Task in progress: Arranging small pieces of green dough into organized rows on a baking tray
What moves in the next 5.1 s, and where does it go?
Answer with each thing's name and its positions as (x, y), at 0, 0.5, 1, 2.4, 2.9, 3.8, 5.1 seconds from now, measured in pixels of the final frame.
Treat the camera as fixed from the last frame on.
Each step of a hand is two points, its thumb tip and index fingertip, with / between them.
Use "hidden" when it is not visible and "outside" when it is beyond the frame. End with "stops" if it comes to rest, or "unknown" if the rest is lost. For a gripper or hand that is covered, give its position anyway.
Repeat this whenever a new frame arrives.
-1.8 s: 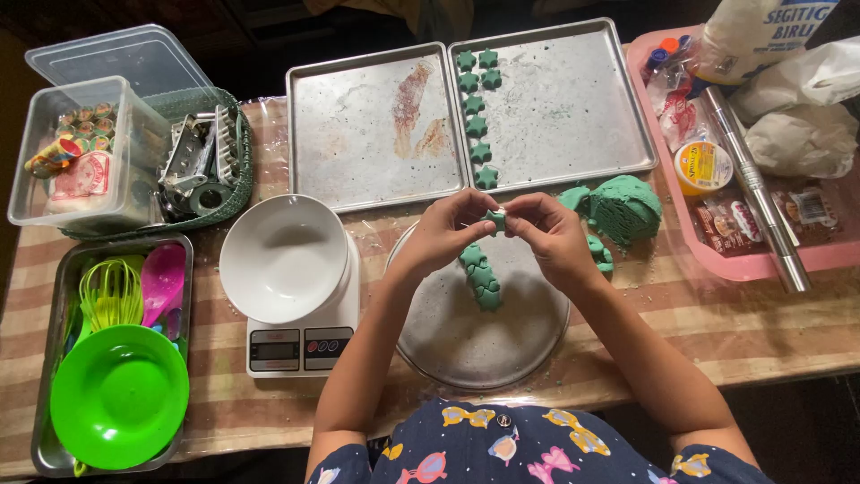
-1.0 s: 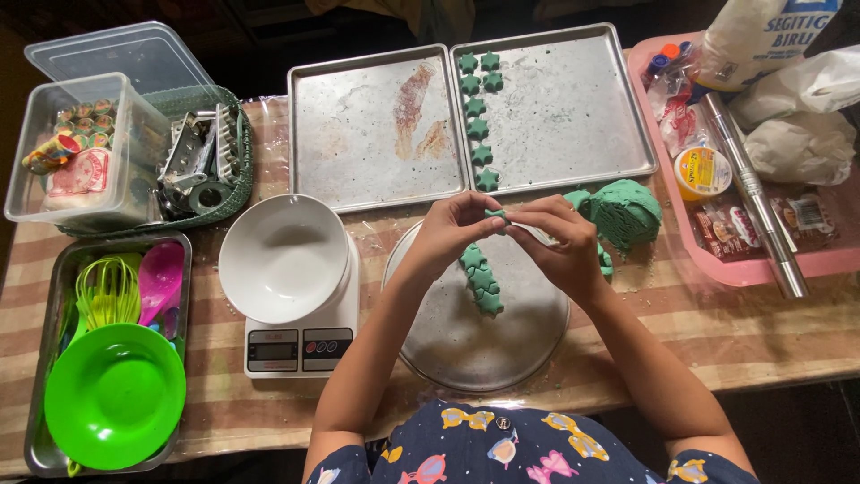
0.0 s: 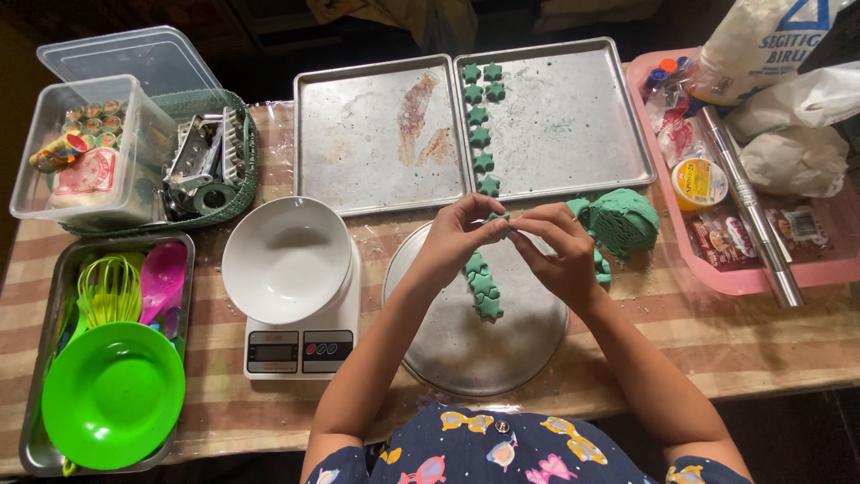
thin toothpick: hidden (524, 226) hidden (502, 220) (511, 219) (515, 221) (497, 217)

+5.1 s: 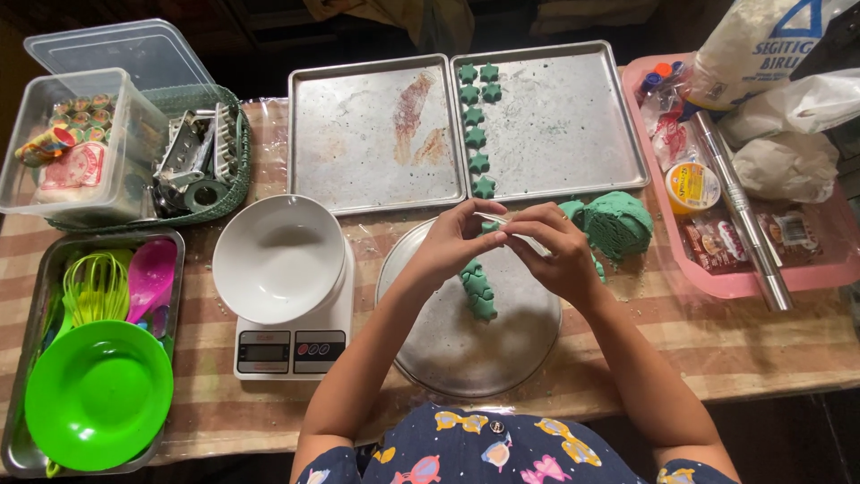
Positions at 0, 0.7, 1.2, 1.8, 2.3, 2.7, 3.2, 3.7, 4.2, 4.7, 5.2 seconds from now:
green dough star: (490, 230) (487, 227) (488, 231) (488, 224) (489, 228) (491, 227) (491, 227) (497, 224) (496, 218) (495, 223) (498, 213)
left hand: (505, 239)/(504, 211) (504, 236)/(499, 207) (504, 242)/(498, 212) (502, 233)/(494, 205) (505, 240)/(499, 212) (505, 233)/(501, 209) (504, 233)/(499, 207) (502, 229)/(503, 209) (504, 229)/(501, 208) (510, 232)/(506, 214) (498, 222)/(497, 210)

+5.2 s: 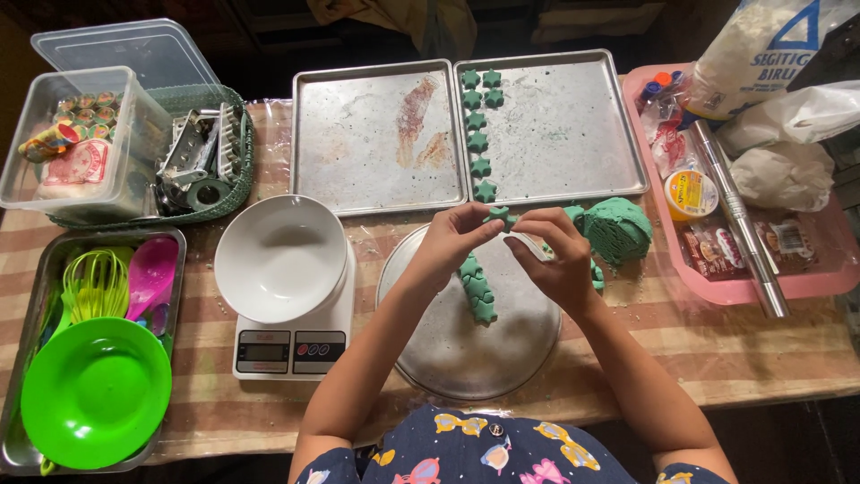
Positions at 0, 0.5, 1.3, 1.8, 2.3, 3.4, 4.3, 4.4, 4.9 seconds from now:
left hand: (500, 225)/(498, 213) (513, 237)/(506, 220) (508, 234)/(503, 214) (507, 238)/(502, 218) (505, 235)/(498, 209) (504, 229)/(496, 209) (509, 234)/(506, 215) stops

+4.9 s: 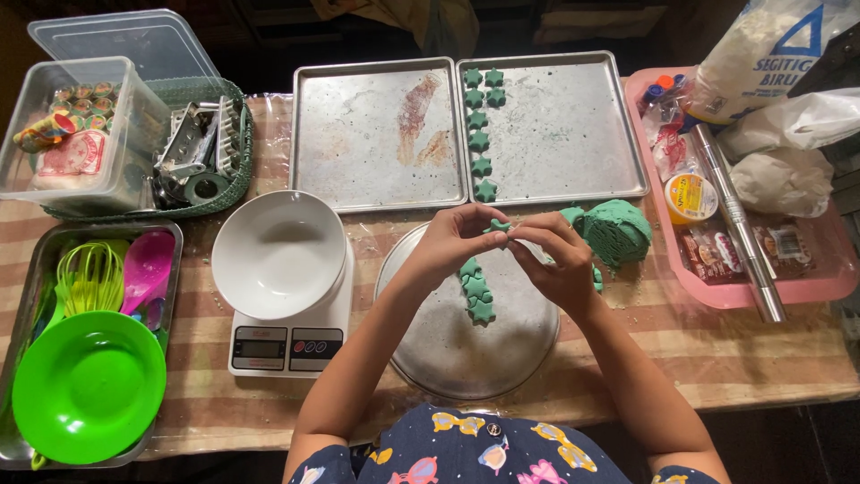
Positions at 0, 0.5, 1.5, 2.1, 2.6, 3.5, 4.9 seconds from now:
green dough star: (499, 227) (499, 224) (505, 221) (514, 221) (506, 113) (500, 118) (498, 115)
left hand: (511, 239)/(508, 219) (508, 236)/(503, 210) (510, 225)/(506, 209) (513, 239)/(506, 214) (484, 259)/(486, 243) (479, 259)/(483, 246) (458, 258)/(467, 239)
right hand: (510, 238)/(510, 235) (508, 237)/(510, 229) (509, 231)/(509, 223) (521, 222)/(529, 204) (511, 111)/(516, 103) (511, 127)/(508, 110) (515, 114)/(509, 97)

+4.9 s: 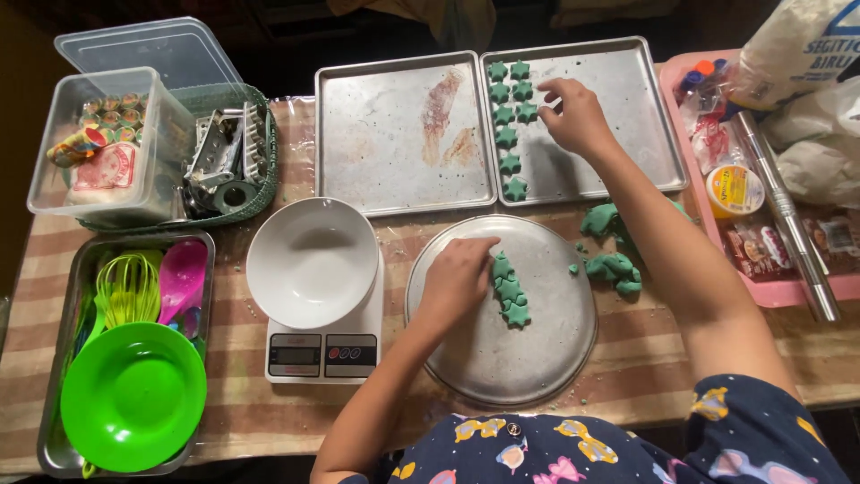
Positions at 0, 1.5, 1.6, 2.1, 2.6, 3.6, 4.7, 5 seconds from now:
green dough star: (501, 268) (500, 264) (497, 262) (490, 261) (483, 246) (512, 235) (528, 242) (525, 244)
thin toothpick: hidden hidden hidden (516, 249) (523, 247) (538, 242) hidden hidden
left hand: (487, 260)/(497, 240) (503, 266)/(510, 240) (510, 273)/(514, 238) (504, 268)/(507, 242) (496, 247)/(489, 229) (531, 238)/(522, 217) (531, 247)/(524, 228) (533, 249)/(531, 229)
right hand: (543, 107)/(537, 89) (510, 278)/(501, 243) (511, 276)/(501, 241) (510, 270)/(505, 242) (514, 283)/(502, 249) (547, 239)/(542, 224) (549, 241)/(544, 233) (541, 246)/(537, 228)

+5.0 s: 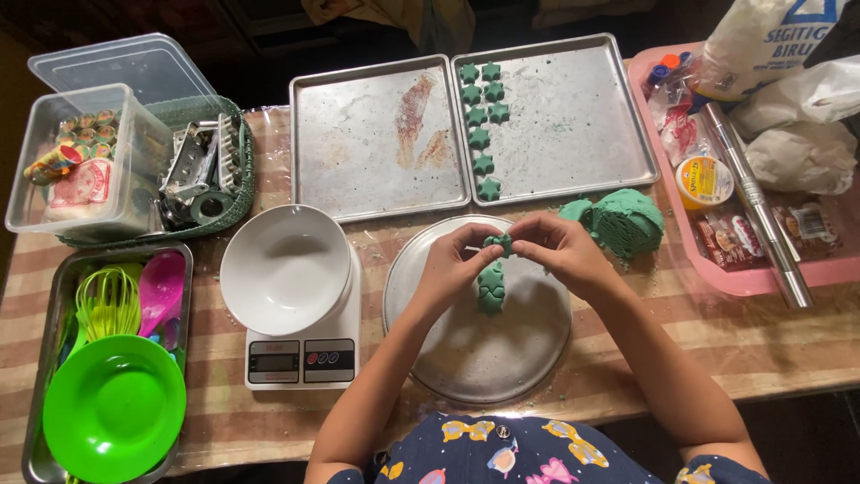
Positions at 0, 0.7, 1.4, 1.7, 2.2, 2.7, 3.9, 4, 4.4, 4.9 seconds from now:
green dough star: (499, 245) (497, 242) (498, 246) (500, 245) (477, 231) (499, 251) (494, 243) stops
left hand: (505, 249)/(503, 230) (500, 240)/(505, 227) (509, 249)/(503, 228) (508, 248)/(504, 230) (484, 234)/(488, 217) (514, 259)/(507, 242) (503, 247)/(494, 225) (504, 247)/(497, 226) (506, 247)/(497, 228) (498, 242)/(490, 222)
right hand: (513, 246)/(509, 228) (519, 240)/(511, 224) (513, 247)/(507, 238) (515, 245)/(509, 241) (556, 229)/(542, 225) (510, 256)/(505, 247) (507, 250)/(504, 240) stops

